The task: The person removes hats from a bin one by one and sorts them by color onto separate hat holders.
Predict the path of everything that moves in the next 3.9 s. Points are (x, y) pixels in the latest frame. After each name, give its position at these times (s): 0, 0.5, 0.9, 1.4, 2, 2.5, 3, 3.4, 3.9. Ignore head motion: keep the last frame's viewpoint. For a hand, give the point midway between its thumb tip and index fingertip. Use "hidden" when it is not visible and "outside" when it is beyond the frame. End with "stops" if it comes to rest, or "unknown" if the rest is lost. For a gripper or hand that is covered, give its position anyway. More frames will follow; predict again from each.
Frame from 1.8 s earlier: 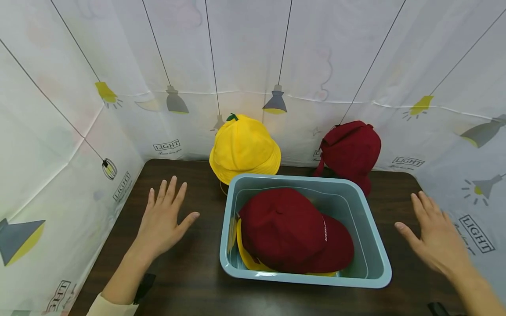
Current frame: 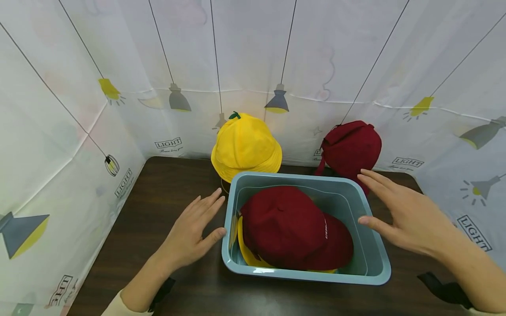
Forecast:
right hand: (360, 198) (339, 201) (320, 206) (299, 207) (290, 212) (289, 217) (290, 220) (292, 219) (294, 217)

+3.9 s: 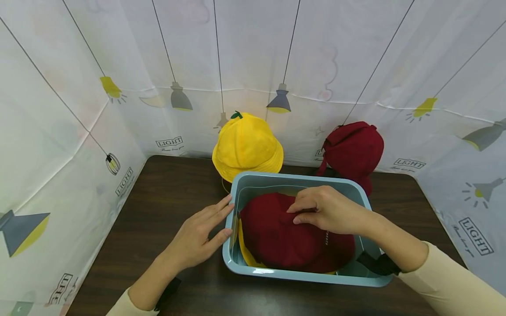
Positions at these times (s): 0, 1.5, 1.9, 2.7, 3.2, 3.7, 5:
maroon baseball cap: (291, 231) (301, 218) (307, 209) (327, 179) (350, 160) (368, 142) (363, 149)
right hand: (296, 218) (320, 196) (329, 188) (368, 156) (389, 130) (407, 110) (390, 124)

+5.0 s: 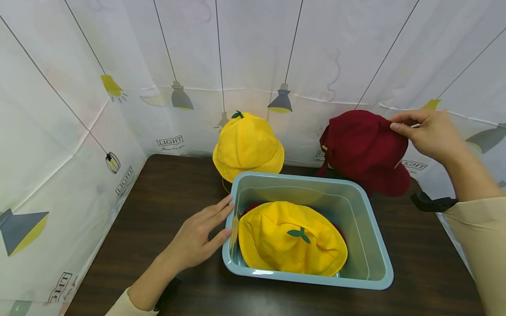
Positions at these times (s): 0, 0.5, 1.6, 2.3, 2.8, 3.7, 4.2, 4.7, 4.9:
maroon baseball cap: (364, 150) (361, 153) (357, 154) stops
right hand: (392, 125) (389, 130) (385, 133) (384, 131) (385, 130) (368, 152) (348, 176) (329, 202) (322, 209)

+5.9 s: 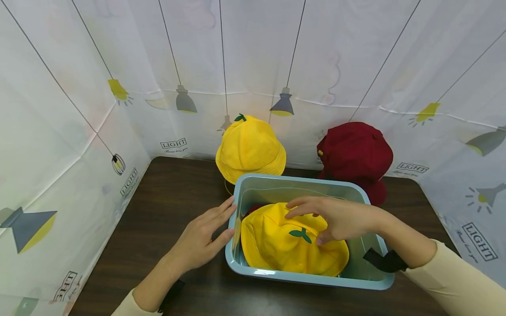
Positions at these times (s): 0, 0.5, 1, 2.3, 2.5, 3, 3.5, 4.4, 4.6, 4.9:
yellow bucket hat with green sprout: (294, 241) (294, 241) (294, 242) (300, 236) (302, 234) (305, 228) (314, 220) (307, 178) (305, 169) (302, 155)
right hand: (306, 230) (304, 234) (305, 235) (313, 212) (315, 209) (324, 198) (336, 188) (336, 140) (333, 129) (330, 111)

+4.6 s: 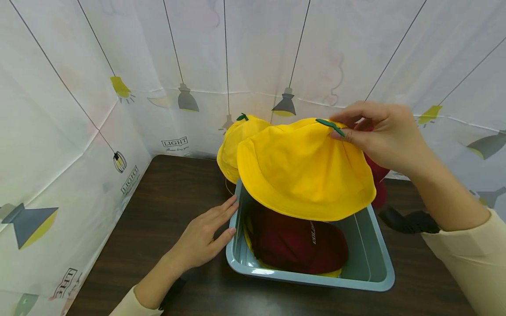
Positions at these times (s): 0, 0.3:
yellow bucket hat with green sprout: (308, 169) (305, 156)
right hand: (336, 130) (333, 112)

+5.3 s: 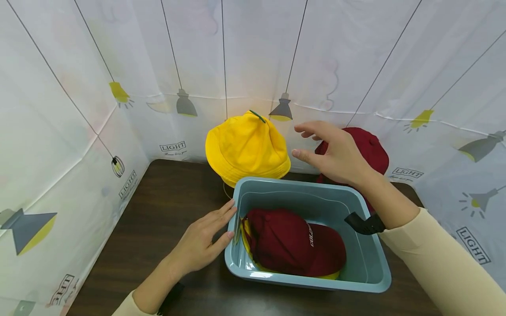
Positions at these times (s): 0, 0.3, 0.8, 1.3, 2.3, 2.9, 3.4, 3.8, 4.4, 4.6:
right hand: (299, 141) (300, 156) (296, 179) (287, 198) (286, 223) (288, 227) (290, 226) (290, 226) (293, 220) (294, 217)

